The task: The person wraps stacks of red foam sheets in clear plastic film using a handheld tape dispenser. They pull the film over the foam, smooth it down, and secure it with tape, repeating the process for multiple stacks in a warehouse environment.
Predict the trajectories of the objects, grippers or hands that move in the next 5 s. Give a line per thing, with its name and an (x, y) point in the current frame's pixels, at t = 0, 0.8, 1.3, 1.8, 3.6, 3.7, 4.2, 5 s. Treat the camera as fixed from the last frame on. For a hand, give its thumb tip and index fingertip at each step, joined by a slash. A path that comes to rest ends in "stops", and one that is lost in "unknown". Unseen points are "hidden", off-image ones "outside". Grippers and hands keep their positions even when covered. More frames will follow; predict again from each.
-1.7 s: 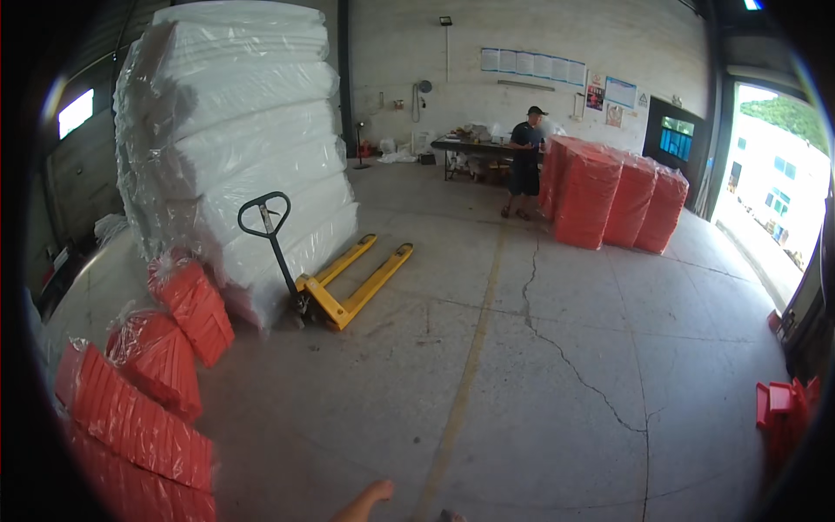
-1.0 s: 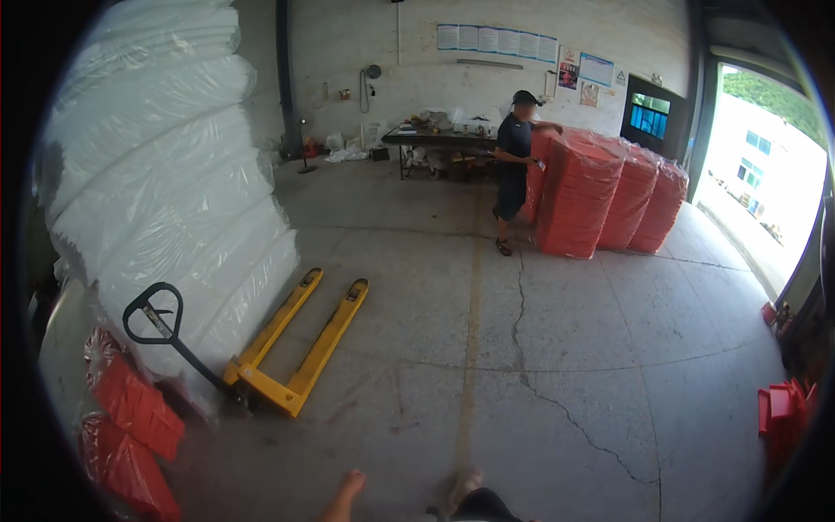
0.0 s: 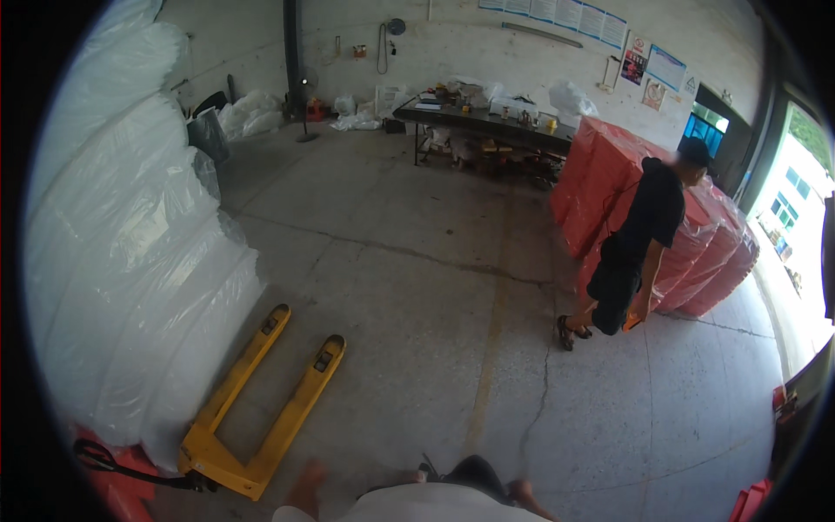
orange and blue tape dispenser: hidden (467, 104) (467, 104) (467, 104) (462, 97) (463, 97) (476, 107) (434, 175)
left hand: (329, 472)/(324, 472) (368, 346)/(367, 352) (403, 222)/(402, 226) (416, 200)/(415, 206) (456, 110)/(458, 110) (455, 108)/(457, 109) (469, 119)/(471, 121) (459, 150)/(465, 156)
right hand: (510, 501)/(511, 490) (516, 296)/(515, 300) (501, 268)/(504, 273) (499, 195)/(499, 198) (452, 152)/(451, 155) (454, 148)/(454, 152) (475, 114)/(480, 121) (431, 189)/(434, 191)

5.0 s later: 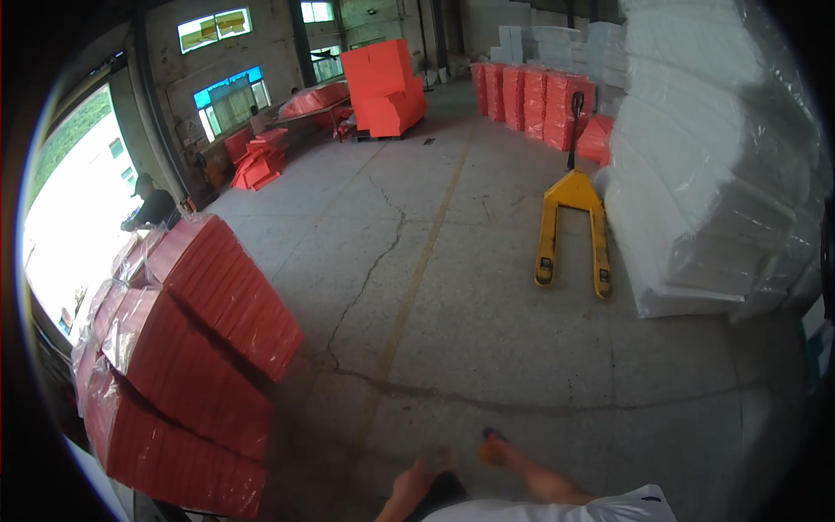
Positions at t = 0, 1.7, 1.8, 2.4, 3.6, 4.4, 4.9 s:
orange and blue tape dispenser: (492, 446) hidden hidden (505, 142) (489, 114) (479, 96) (472, 95)
left hand: (433, 477)/(420, 460) (435, 206)/(433, 211) (439, 201)/(437, 205) (425, 183)/(423, 186) (435, 134)/(433, 137) (440, 115)/(438, 117) (431, 111)/(430, 112)
right hand: (494, 444)/(487, 445) (538, 224)/(534, 230) (536, 219)/(532, 225) (516, 155)/(509, 157) (493, 125)/(491, 127) (483, 103)/(481, 105) (478, 104)/(475, 105)

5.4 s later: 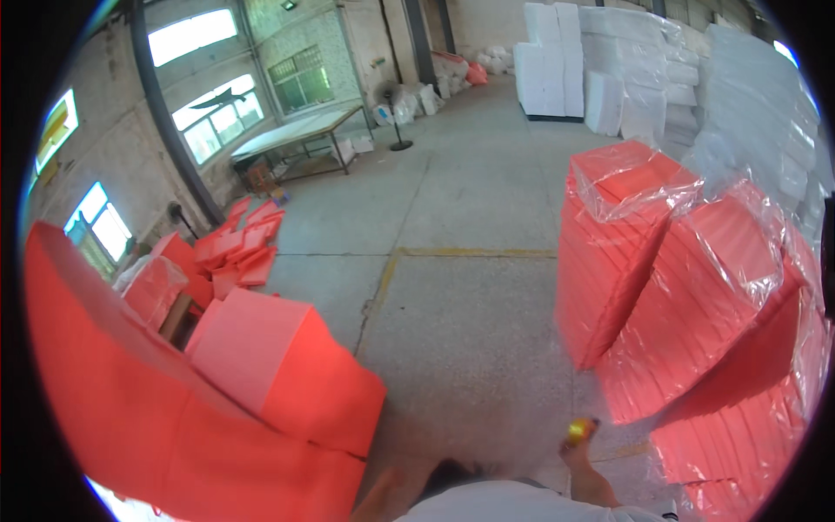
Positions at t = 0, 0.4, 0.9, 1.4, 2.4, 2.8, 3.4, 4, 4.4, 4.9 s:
orange and blue tape dispenser: (581, 431) (541, 308) (616, 241) (626, 211) (492, 220) (554, 123) (521, 98) (586, 106) (597, 143) (605, 119)
red foam stack in clear plastic: (613, 248) (613, 248) (613, 248) (613, 248) (643, 209) (649, 166) (627, 139) (631, 129) (631, 145) (635, 133)
left hand: (405, 474)/(405, 477) (395, 387)/(393, 392) (446, 247)/(443, 251) (508, 188)/(503, 189) (681, 128)/(681, 129) (695, 116)/(697, 116) (697, 121)/(698, 124) (681, 126)/(685, 125) (634, 170)/(637, 171) (631, 152)/(630, 153)
right hand: (587, 432)/(575, 440) (547, 317)/(535, 314) (608, 243)/(606, 237) (613, 208)/(626, 217) (520, 239)/(530, 259) (545, 137)/(575, 139) (524, 105)/(531, 111) (583, 101)/(593, 113) (592, 139)/(597, 146) (602, 115)/(609, 122)

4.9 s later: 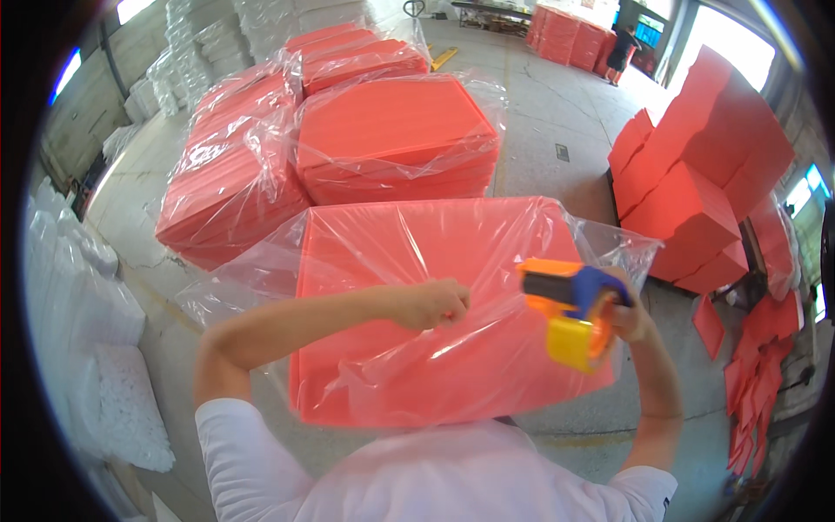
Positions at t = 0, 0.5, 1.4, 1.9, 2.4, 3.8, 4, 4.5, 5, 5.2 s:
orange and blue tape dispenser: (575, 311) (518, 272) (506, 186) (440, 177) (449, 418) (402, 331) (330, 275) (503, 218) (361, 284) (247, 311)
red foam stack in clear plastic: (444, 311) (454, 310) (447, 303) (389, 317) (423, 335) (423, 329) (411, 330) (439, 323) (425, 349) (394, 357)
left hand: (445, 324)/(449, 323) (444, 329)/(442, 325) (432, 322)/(430, 317) (430, 314)/(428, 309) (422, 293)/(414, 291) (234, 328)/(256, 322) (224, 294)/(227, 280) (358, 319)/(359, 303) (375, 312)/(370, 307) (400, 326)/(390, 314)
right hand: (593, 308)/(570, 291) (534, 279)/(527, 282) (505, 174)/(512, 163) (417, 160)/(436, 163) (437, 438)/(477, 398) (433, 329)/(396, 324) (351, 283)/(328, 283) (526, 221)/(493, 226) (376, 256)/(360, 231) (244, 307)/(242, 284)

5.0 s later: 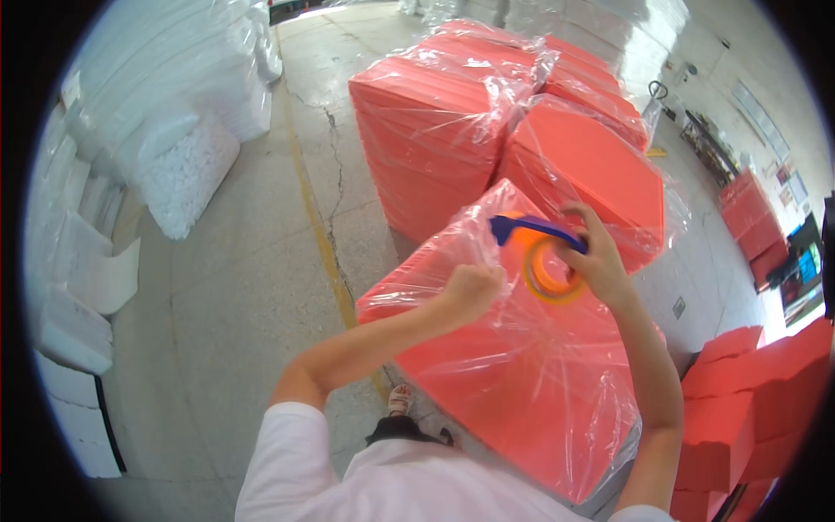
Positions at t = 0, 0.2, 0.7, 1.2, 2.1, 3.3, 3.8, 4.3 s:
orange and blue tape dispenser: (544, 254) (419, 191) (514, 241) (615, 365) (623, 366) (648, 441) (655, 384) (650, 320)
red foam stack in clear plastic: (515, 346) (500, 336) (518, 339) (567, 378) (597, 390) (595, 394) (564, 370) (521, 348)
left hand: (493, 288)/(493, 281) (501, 315)/(501, 300) (482, 309)/(495, 280) (542, 387)/(554, 367) (600, 444)/(611, 418) (606, 398)/(616, 376) (588, 434)/(603, 413) (452, 446)/(458, 433)
right hand: (557, 249)/(558, 222) (409, 187)/(419, 171) (520, 253)/(513, 225) (593, 371)/(595, 324) (624, 414)/(623, 397) (636, 451)/(640, 435) (653, 391)/(651, 382) (645, 331)/(634, 317)

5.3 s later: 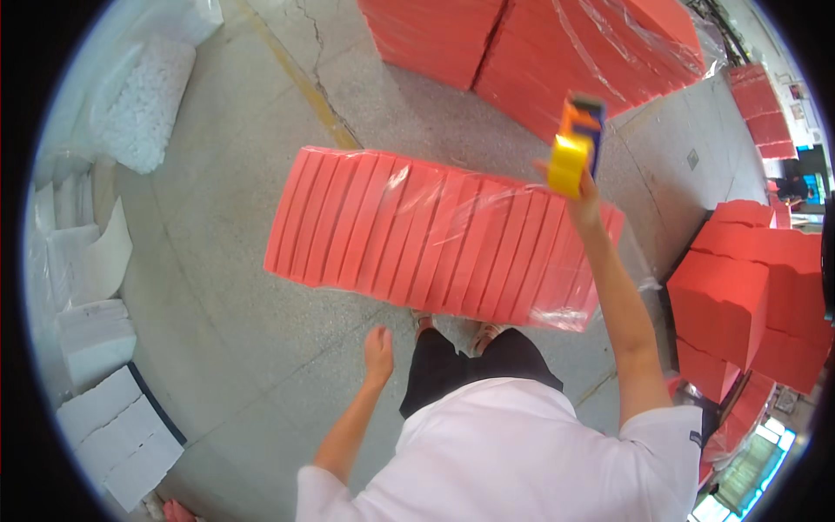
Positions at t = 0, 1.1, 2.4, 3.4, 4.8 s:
orange and blue tape dispenser: (575, 146) (603, 199) (491, 175) (480, 202) (631, 194)
red foam stack in clear plastic: (441, 238) (531, 234) (431, 228) (401, 221) (501, 226)
left hand: (389, 334)/(384, 326) (559, 205)/(566, 182) (371, 226)/(347, 208) (293, 254)/(276, 260) (560, 239)/(539, 224)
right hand: (575, 170)/(564, 153) (602, 208)/(605, 195) (489, 199)/(476, 197) (484, 208)/(470, 211) (646, 201)/(637, 196)

